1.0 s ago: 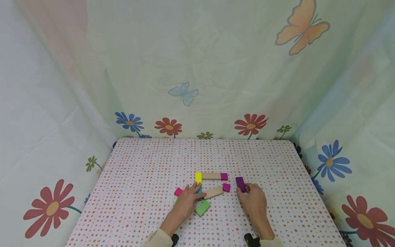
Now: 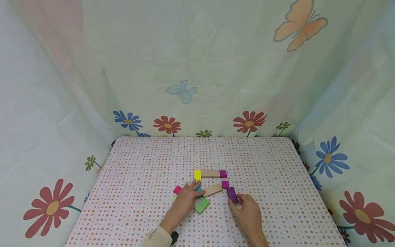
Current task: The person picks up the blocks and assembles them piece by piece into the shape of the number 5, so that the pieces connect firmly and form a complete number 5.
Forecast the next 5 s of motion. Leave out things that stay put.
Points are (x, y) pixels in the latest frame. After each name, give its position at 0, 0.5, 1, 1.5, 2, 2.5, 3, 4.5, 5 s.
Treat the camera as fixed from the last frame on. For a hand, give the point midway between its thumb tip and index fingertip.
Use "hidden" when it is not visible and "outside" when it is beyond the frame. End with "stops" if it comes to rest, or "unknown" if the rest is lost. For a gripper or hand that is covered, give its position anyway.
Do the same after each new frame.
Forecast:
light pink rectangular block: hidden (245, 197) (245, 197) (245, 197) (245, 197) (245, 197) (245, 197) (245, 200) (244, 207)
right hand: (242, 199) (239, 206) (239, 206) (239, 206) (237, 204) (237, 203) (244, 200) (254, 200) (252, 207)

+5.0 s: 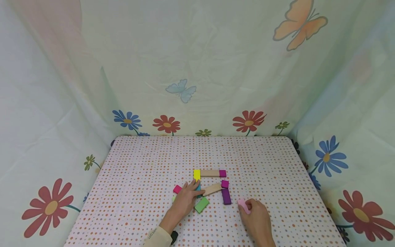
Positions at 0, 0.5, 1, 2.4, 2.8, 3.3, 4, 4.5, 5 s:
light pink rectangular block: (244, 206) (241, 210) (243, 210) (237, 215) (232, 215) (228, 214) stops
right hand: (252, 206) (253, 203) (253, 206) (247, 211) (243, 212) stops

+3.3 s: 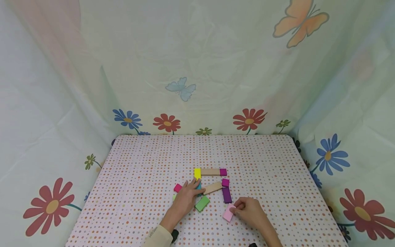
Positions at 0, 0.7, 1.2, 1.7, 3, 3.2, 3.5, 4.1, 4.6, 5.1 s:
right hand: (241, 209) (241, 209) (241, 209) (241, 209) (237, 189) (235, 189) stops

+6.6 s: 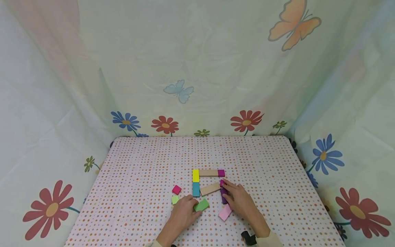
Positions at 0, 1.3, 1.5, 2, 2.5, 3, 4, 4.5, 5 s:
green rectangular block: (201, 206) (212, 220) stops
left hand: (209, 208) (219, 220) (220, 220) (220, 219) (218, 217) (204, 204) (185, 199) (185, 201) (190, 203)

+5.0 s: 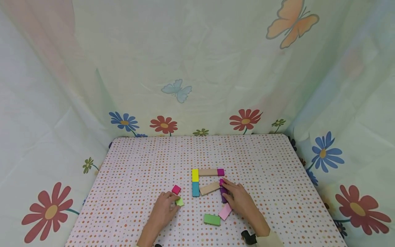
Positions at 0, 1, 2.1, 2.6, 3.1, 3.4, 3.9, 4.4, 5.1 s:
small lime green square block: (180, 202) (195, 211) (199, 213) stops
left hand: (189, 203) (204, 211) (209, 215) (209, 215) (209, 214) (205, 209) (194, 198) (189, 192) (186, 190)

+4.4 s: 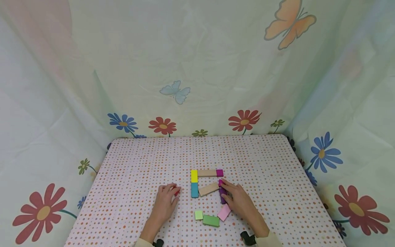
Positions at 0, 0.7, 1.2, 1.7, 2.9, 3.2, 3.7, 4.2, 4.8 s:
small hot pink square block: (177, 191) (176, 192) (176, 194) (177, 199) (187, 209) (189, 211) stops
left hand: (188, 193) (185, 191) (184, 194) (187, 198) (197, 210) (199, 211) (201, 211) (201, 211) (204, 213)

